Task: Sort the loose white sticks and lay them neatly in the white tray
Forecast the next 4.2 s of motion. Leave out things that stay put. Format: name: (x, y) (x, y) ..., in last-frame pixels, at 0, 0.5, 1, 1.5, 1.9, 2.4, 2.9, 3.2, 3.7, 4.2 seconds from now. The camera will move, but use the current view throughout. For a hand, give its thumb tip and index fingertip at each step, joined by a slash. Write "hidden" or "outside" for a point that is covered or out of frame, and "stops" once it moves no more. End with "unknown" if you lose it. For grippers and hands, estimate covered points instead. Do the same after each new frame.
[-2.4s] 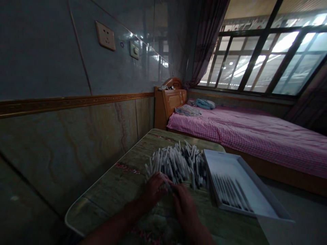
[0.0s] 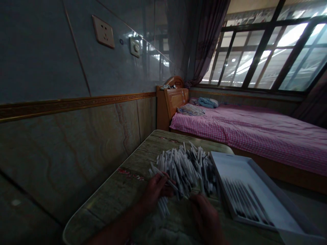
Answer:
white pen-like stick: (166, 180) (174, 194) (166, 175) (167, 176) (169, 178) (172, 181) (173, 181) (174, 181) (174, 184) (171, 184)
left hand: (167, 176)/(167, 178) (175, 190)/(176, 193) (164, 172)/(164, 172) (168, 176)/(167, 174) (169, 178)/(168, 176) (171, 180)/(169, 178) (172, 181)/(170, 178) (173, 181)/(171, 179) (174, 182)/(172, 180) (175, 184)/(172, 183)
right hand: (192, 203)/(189, 205) (186, 212)/(190, 216) (183, 201)/(176, 195) (183, 198)/(176, 195) (185, 199)/(179, 197) (187, 194)/(186, 192) (186, 191)/(187, 191) (186, 191)/(186, 190) (186, 192)/(185, 192) (187, 193)/(183, 196)

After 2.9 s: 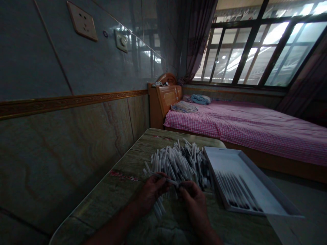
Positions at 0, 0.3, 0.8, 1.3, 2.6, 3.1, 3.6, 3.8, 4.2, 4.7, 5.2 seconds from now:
white pen-like stick: (168, 180) (168, 180) (168, 182) (166, 182) (164, 183) (164, 182) (164, 182) (169, 180) (172, 177) (171, 177) (174, 175)
left hand: (166, 179)/(164, 177) (167, 179)/(165, 177) (168, 180)/(166, 179) (169, 182)/(167, 181) (168, 182)/(167, 183) (168, 181)/(166, 182) (170, 185)/(167, 184) (163, 181)/(165, 175) (152, 154)/(150, 155) (151, 159)/(151, 159) (152, 164)/(149, 163)
right hand: (181, 188)/(181, 188) (181, 188)/(181, 187) (181, 189)/(180, 189) (182, 189)/(178, 193) (181, 190)/(177, 201) (180, 193)/(174, 198) (177, 190)/(173, 196) (180, 186)/(178, 193) (182, 182)/(180, 192) (180, 182)/(180, 192) (183, 183)/(180, 186)

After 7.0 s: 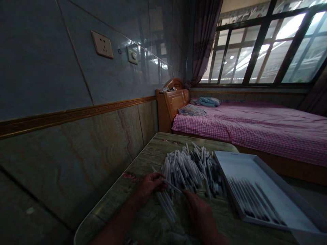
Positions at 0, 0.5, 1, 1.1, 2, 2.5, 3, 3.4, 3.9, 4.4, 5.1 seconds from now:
white pen-like stick: (174, 187) (173, 192) (173, 194) (172, 197) (274, 184) (267, 197) (266, 197) (262, 196) (258, 194) (255, 193) (260, 199)
left hand: (165, 179)/(164, 178) (166, 182)/(164, 181) (165, 182)/(164, 182) (165, 183)/(164, 182) (149, 165)/(150, 163) (149, 166)/(149, 164) (151, 167)/(151, 164) (150, 167)/(151, 164) (150, 167)/(151, 165) (151, 168)/(151, 165) (165, 175)/(163, 172)
right hand: (187, 200)/(180, 192) (180, 199)/(184, 211) (184, 206)/(188, 218) (183, 208)/(187, 218) (287, 196)/(281, 201) (276, 201)/(278, 206) (276, 203)/(271, 199) (276, 205)/(268, 200) unknown

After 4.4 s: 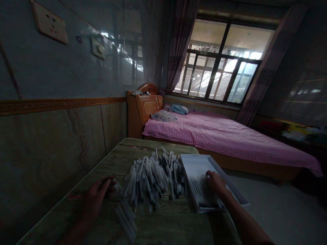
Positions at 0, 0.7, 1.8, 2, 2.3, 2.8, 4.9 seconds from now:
white pen-like stick: (116, 184) (119, 189) (136, 193) (137, 193) (140, 195) (140, 196) (183, 168)
left hand: (111, 181)/(112, 178) (127, 187)/(125, 184) (137, 190)/(139, 191) (136, 191)/(137, 189) (138, 193)/(138, 192) (137, 193)/(136, 192) (121, 182)/(123, 179)
right hand: (211, 179)/(207, 175) (203, 172)/(198, 162) (156, 208)/(150, 198) (155, 210)/(150, 198) (155, 210)/(148, 200) (156, 210)/(149, 199) (187, 177)/(185, 178)

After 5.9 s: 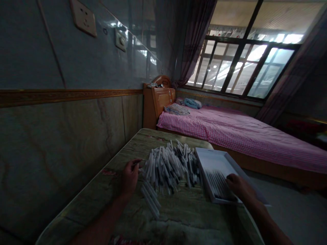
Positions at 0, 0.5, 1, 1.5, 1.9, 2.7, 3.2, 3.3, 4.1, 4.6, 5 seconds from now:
white pen-like stick: (153, 193) (153, 193) (153, 190) (150, 180) (146, 174) (155, 176) (154, 176) (153, 175) (147, 171) stops
left hand: (139, 163)/(140, 161) (137, 164)/(139, 161) (142, 165)/(143, 163) (158, 178)/(157, 182) (145, 167)/(146, 173) (156, 173)/(156, 175) (155, 171)/(155, 174) (154, 171)/(155, 173) (144, 166)/(145, 167) (143, 167)/(145, 167) (146, 165)/(146, 168)
right hand: (225, 178)/(224, 178) (166, 199)/(163, 199) (166, 201)/(163, 201) (159, 204)/(160, 195) (153, 209)/(153, 201) (182, 191)/(180, 193) (181, 190)/(180, 192) (182, 190)/(181, 192) (178, 185)/(177, 185) stops

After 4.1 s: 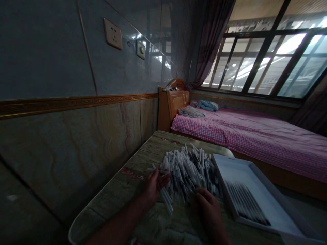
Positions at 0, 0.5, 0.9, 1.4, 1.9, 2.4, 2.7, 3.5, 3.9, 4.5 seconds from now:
white pen-like stick: (162, 174) (162, 174) (163, 175) (176, 192) (167, 177) (171, 179) (174, 183) stops
left hand: (160, 168)/(161, 169) (159, 170)/(161, 170) (162, 168)/(162, 171) (176, 188)/(175, 189) (168, 176)/(167, 174) (172, 180)/(170, 178) (174, 182)/(171, 180) (177, 185)/(173, 183) stops
right hand: (196, 194)/(194, 193) (195, 195)/(194, 195) (195, 195)/(193, 195) (184, 207)/(186, 204) (192, 202)/(192, 202) (192, 194)/(191, 198) (188, 195)/(187, 192) (189, 196)/(186, 194) (190, 195)/(187, 194) (191, 194)/(186, 199)

